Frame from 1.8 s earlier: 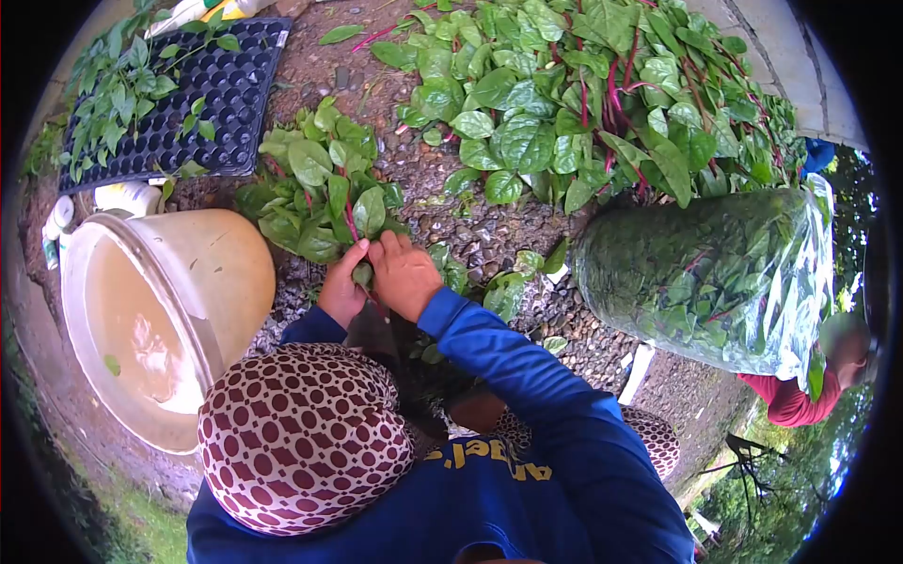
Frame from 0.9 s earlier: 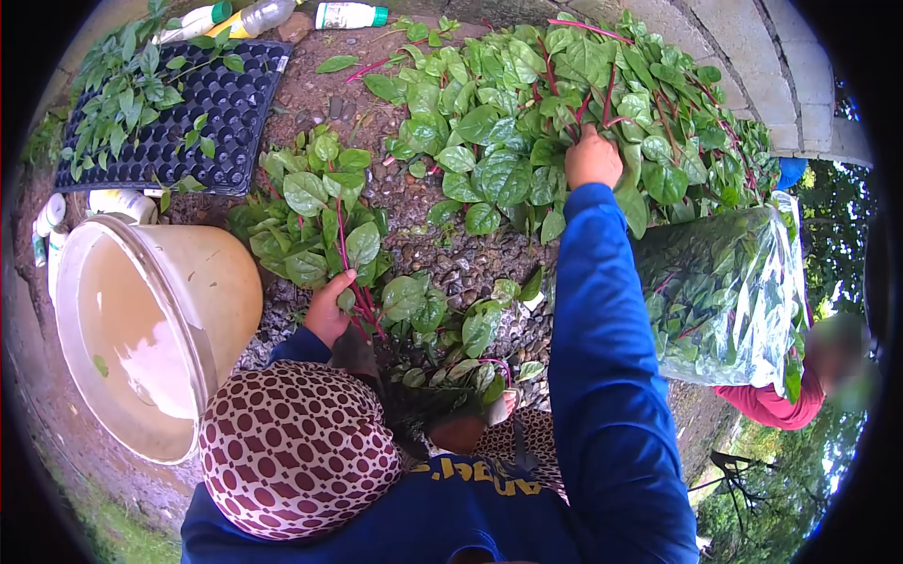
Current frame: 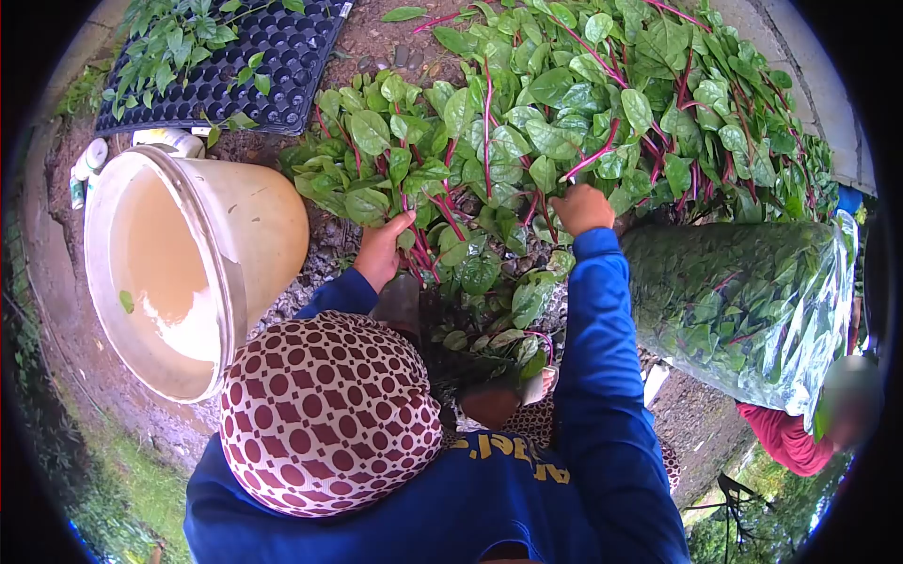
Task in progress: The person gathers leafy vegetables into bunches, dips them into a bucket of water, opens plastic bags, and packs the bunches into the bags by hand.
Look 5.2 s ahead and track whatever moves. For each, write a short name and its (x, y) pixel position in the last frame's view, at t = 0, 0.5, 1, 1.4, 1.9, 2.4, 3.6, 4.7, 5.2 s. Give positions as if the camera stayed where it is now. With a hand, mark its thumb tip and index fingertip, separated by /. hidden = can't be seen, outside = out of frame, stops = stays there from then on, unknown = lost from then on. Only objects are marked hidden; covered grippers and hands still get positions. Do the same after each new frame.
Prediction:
bunch of red-stemmed leafy greens: (378, 158) (375, 160) (372, 160) (369, 159) (375, 160) (377, 160) (373, 160) (439, 150) (709, 121)
handful of red-stemmed leafy sprigs: (525, 141) (521, 132) (517, 111) (448, 110) (510, 103) (525, 114) (436, 143) hidden hidden
left hand: (411, 215)/(406, 201) (411, 216)/(403, 202) (409, 216)/(402, 203) (411, 216)/(406, 204) (410, 217)/(407, 205) (410, 217)/(407, 204) (421, 215)/(415, 198) (448, 265)/(432, 197) (386, 214)/(371, 182)
right hand: (551, 206)/(571, 200) (518, 195)/(536, 198) (534, 157)/(538, 171) (464, 159)/(488, 161) (526, 164)/(537, 144) (551, 183)/(555, 146) (448, 206)/(458, 189) (459, 185)/(460, 176) (684, 207)/(676, 184)

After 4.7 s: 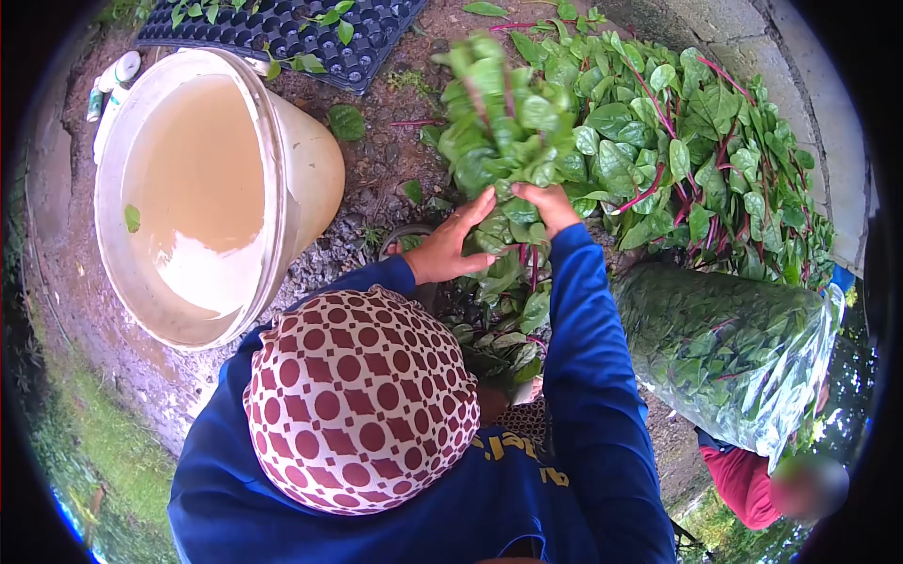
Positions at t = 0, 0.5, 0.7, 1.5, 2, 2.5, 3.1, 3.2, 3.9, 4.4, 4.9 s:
bunch of red-stemmed leafy greens: (505, 148) (746, 188) (758, 21) (159, 242) hidden hidden (841, 399) (829, 399) (796, 413) (795, 430) (785, 437)
large clear bag of greens: (727, 350) (727, 350) (727, 350) (727, 350) (727, 350) (727, 350) (752, 397) (752, 395) (744, 391) (751, 427) (743, 413)
left hand: (493, 258)/(491, 190) (449, 195)/(442, 160) (439, 224)/(437, 195) (386, 292)/(389, 270) (422, 282)/(431, 251) (845, 357)/(833, 299) (832, 331)/(824, 322) (843, 322)/(834, 323) (857, 330)/(849, 334) (760, 481)/(806, 465) (769, 456)/(785, 410)
right hand: (514, 185)/(513, 177) (711, 253)/(706, 232) (770, 192)/(777, 157) (201, 221)/(176, 173) unknown

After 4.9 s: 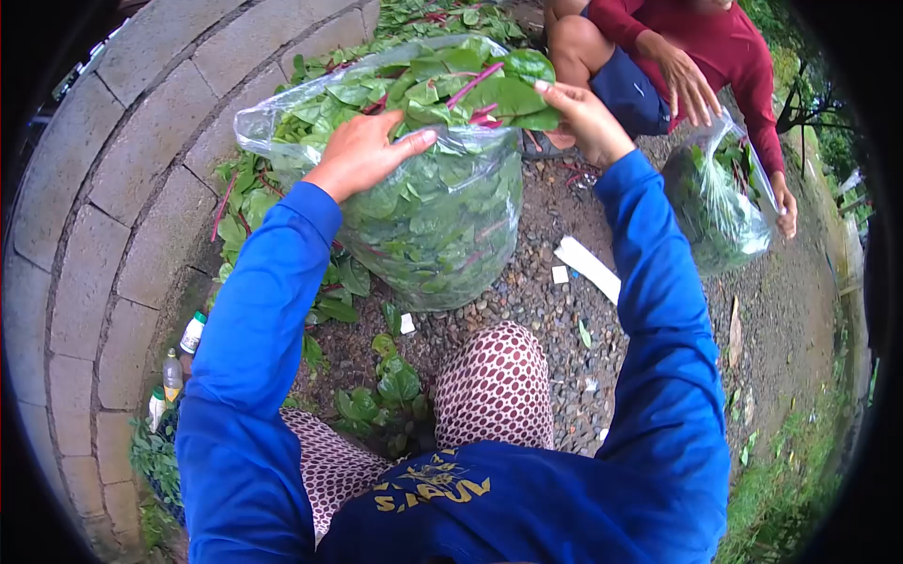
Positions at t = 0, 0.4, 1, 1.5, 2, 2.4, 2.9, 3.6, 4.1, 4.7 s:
bunch of red-stemmed leafy greens: (437, 96) (434, 90) (416, 102) (424, 96) (423, 91) (405, 80) (392, 90) (380, 93) (402, 77) (388, 107)
large clear bag of greens: (420, 197) (419, 191) (416, 196) (421, 197) (446, 178) (424, 181) (407, 174) (398, 179) (416, 192) (404, 192)
left hand: (437, 140)/(395, 127) (433, 168)/(403, 92) (476, 158)/(468, 89) (473, 160)/(477, 67) (482, 144)/(487, 100) (456, 95)/(440, 65) (280, 158)/(270, 163) (356, 172)/(332, 156) (333, 158)/(333, 163) (336, 191)/(294, 217)
right hand: (538, 86)/(529, 96) (534, 41)/(542, 43) (522, 107)/(515, 108) (524, 63)/(515, 64) (528, 29)/(527, 39) (499, 49)/(494, 39) (557, 19)/(537, 12) (502, 48)/(532, 56) (353, 160)/(338, 153) (408, 193)/(370, 178)

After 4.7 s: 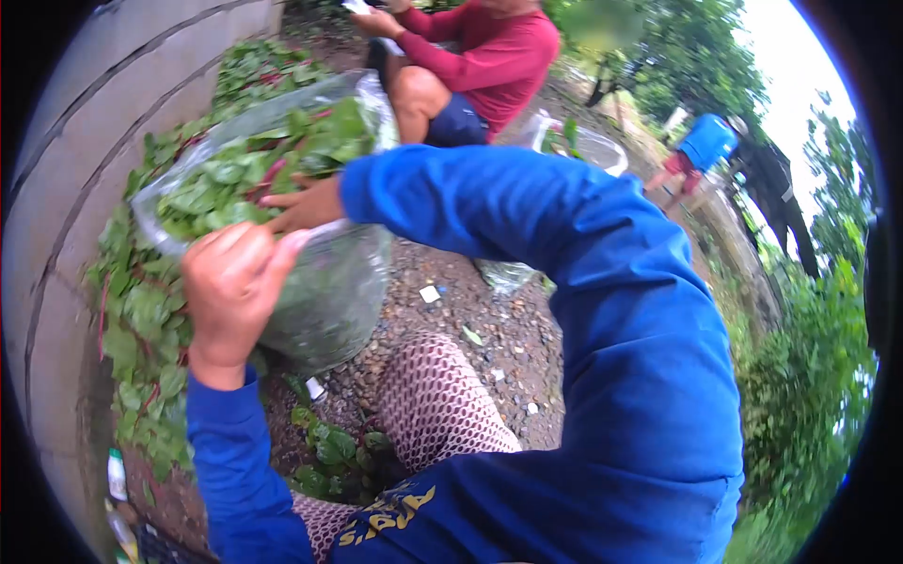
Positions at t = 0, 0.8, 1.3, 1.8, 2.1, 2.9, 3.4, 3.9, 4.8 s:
bunch of red-stemmed leafy greens: (275, 169) (267, 172) (286, 190) (348, 264) (391, 278) (525, 166) (520, 176) (529, 177) (529, 177)
large clear bag of greens: (303, 247) (290, 248) (303, 254) (336, 277) (375, 279) (497, 227) (498, 223) (488, 231) (488, 231)
stack of flat plastic bags: hidden hidden hidden hidden hidden hidden hidden outside (274, 427)
left hand: (297, 237)/(259, 270) (149, 236)/(140, 257) (177, 204)/(181, 213) (151, 253)/(168, 236) (169, 189)/(199, 158) (453, 142)/(435, 133) (399, 224)/(368, 200) (293, 298)/(260, 266) (286, 430)/(261, 411)
right hand: (302, 250)/(262, 244) (375, 108)/(360, 117) (430, 105)/(416, 113) (526, 127)/(516, 145) (593, 143)/(580, 164) (630, 191)/(624, 191) (624, 180)/(616, 172) (419, 143)/(412, 118) (331, 384)/(302, 370)

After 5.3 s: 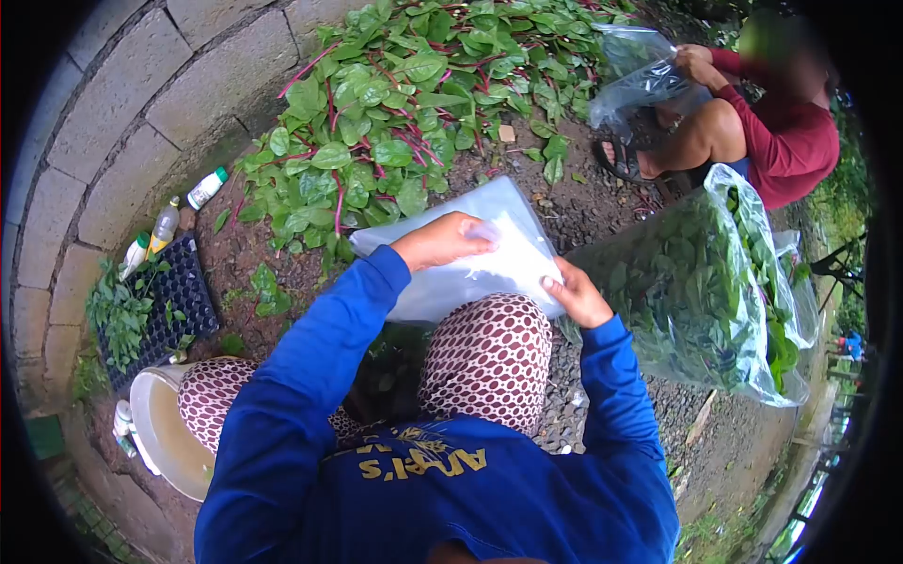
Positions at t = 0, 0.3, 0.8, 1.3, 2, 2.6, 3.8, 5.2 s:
stack of flat plastic bags: (459, 261) (617, 414) (613, 460) (587, 448) stops
empty clear plastic bag: hidden hidden (676, 413) (650, 52) (280, 195) (280, 261) (321, 265) (266, 218)
left hand: (492, 252)/(495, 245) (560, 292)/(564, 266) (436, 238)/(439, 214) (347, 114)/(433, 139) (225, 174)/(223, 163) (272, 175)/(271, 135) (332, 176)/(331, 184) (185, 113)/(199, 112)
right hand: (542, 279)/(535, 273) (666, 437)/(663, 433) (725, 424)/(721, 425) (389, 349)/(357, 318) (374, 54)/(372, 55) (253, 138)/(250, 135) (374, 137)/(377, 134) (543, 308)/(539, 290)

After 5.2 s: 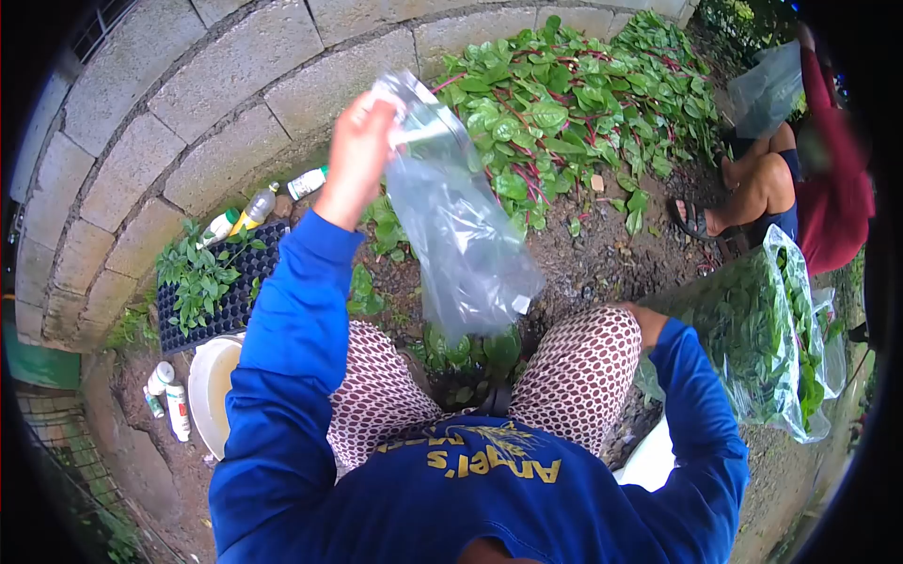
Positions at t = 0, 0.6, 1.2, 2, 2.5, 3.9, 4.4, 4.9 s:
empty clear plastic bag: (454, 219) (418, 215) (452, 265) (437, 250) (406, 262) (407, 111) (446, 250) (455, 315)
left hand: (388, 102)/(403, 106) (203, 17)/(229, 13) (500, 210)/(492, 143) (509, 203)/(501, 206) (570, 321)/(566, 318) (190, 74)/(151, 75) (428, 178)/(417, 166) (444, 214)/(455, 230)
right hand: (619, 342)/(618, 327) (533, 188)/(523, 147) (510, 192)/(502, 184) (525, 196)/(526, 188) (603, 150)/(609, 147) (601, 57)/(587, 59) (504, 204)/(499, 203) (450, 241)/(455, 229)

